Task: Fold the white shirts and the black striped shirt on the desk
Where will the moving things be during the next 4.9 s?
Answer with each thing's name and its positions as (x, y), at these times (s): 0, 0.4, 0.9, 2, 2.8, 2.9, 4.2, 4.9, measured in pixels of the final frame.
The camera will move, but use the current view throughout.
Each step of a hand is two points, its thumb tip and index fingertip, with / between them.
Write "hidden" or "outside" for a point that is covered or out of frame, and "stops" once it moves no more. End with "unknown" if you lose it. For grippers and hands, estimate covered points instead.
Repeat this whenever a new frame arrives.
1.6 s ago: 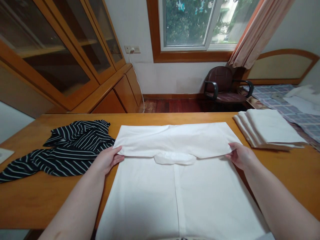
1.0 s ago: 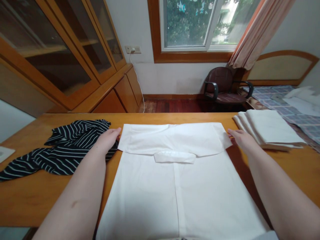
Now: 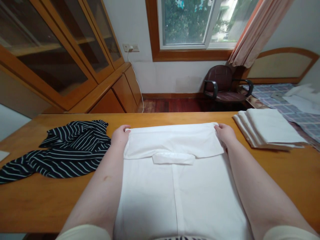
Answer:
white collared shirt: (174, 172) (174, 172) (175, 169) (175, 154) stops
left hand: (129, 131)/(129, 127) (139, 129)/(140, 124) unknown
right hand: (215, 127)/(215, 128) (210, 127)/(212, 119) (197, 132)/(200, 123) (195, 130)/(197, 123) (193, 143)/(191, 142) (193, 143)/(191, 142) (181, 155)/(178, 140) (198, 140)/(206, 135)

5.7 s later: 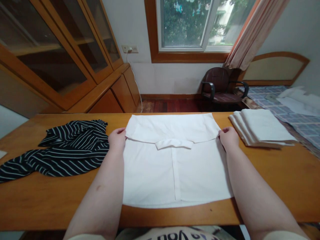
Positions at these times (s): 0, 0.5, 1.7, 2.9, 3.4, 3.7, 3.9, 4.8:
left hand: (126, 131)/(125, 129) (132, 130)/(131, 133) (132, 132)/(134, 135) (132, 132)/(134, 136) (132, 131)/(134, 136) (132, 131)/(134, 136) (132, 132)/(134, 136) (199, 111)/(202, 112)

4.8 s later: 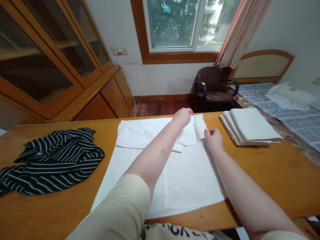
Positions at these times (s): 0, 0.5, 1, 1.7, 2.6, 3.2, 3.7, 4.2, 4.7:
left hand: (189, 114)/(192, 115) (201, 117)/(205, 119) (201, 118)/(201, 119) (199, 116)/(201, 118) (200, 117)/(202, 118) (199, 121)/(202, 122) (202, 119)/(202, 121) (201, 118)/(200, 118) (200, 116)/(203, 116)
right hand: (205, 130)/(207, 131) (204, 130)/(208, 132) (205, 130)/(206, 133) (205, 131)/(205, 138) (203, 131)/(206, 137) (203, 131)/(206, 139) (205, 131)/(206, 140) (204, 130)/(205, 137) (201, 133)/(201, 139)

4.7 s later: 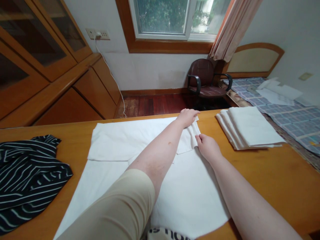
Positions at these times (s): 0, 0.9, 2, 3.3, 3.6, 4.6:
left hand: (195, 116)/(199, 115) (195, 116)/(196, 118) (193, 118)/(197, 115) (194, 117)/(199, 119) (195, 120)/(198, 122) (200, 123)/(199, 115)
right hand: (196, 136)/(197, 143) (199, 136)/(199, 144) (202, 136)/(200, 143) (204, 137)/(199, 135) (200, 138)/(194, 137) (189, 140)/(198, 131)

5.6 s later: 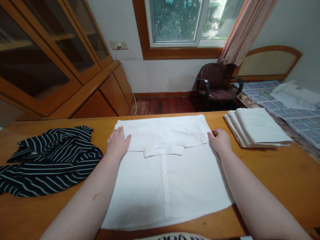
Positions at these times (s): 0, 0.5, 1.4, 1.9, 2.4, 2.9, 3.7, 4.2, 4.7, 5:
white collared shirt: (164, 161) (165, 161) (165, 161) (166, 161) (166, 160) (166, 160) (167, 156) (166, 154) (165, 147) (161, 149)
left hand: (130, 135)/(122, 128) (117, 135)/(113, 138) (115, 133)/(114, 133) (115, 134)/(109, 131) (158, 134)/(156, 123) (134, 127)/(126, 121) (127, 121)/(120, 119) (125, 119)/(123, 116) (117, 115)/(116, 113) (101, 119)/(100, 115)
right hand: (209, 133)/(211, 132) (212, 131)/(213, 133) (212, 130)/(213, 134) (213, 130)/(216, 130) (164, 131)/(166, 121) (189, 122)/(195, 115) (199, 115)/(205, 114) (198, 118)/(201, 113) unknown

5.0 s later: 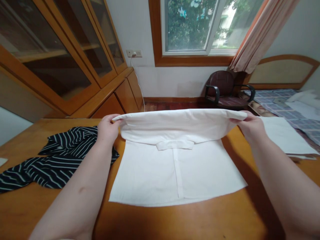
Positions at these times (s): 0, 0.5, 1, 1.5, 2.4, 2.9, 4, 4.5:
white collared shirt: (176, 153) (177, 168) (178, 171) (180, 145) (178, 150) (178, 151) (177, 154) (177, 155)
left hand: (122, 120)/(120, 117) (110, 156)/(109, 151) (114, 174)/(116, 170) (132, 142)/(129, 140) (127, 147)/(132, 144) (128, 156)/(127, 157) (122, 169)/(124, 164) (126, 165)/(128, 161)
right hand: (231, 120)/(233, 117) (247, 152)/(248, 151) unknown

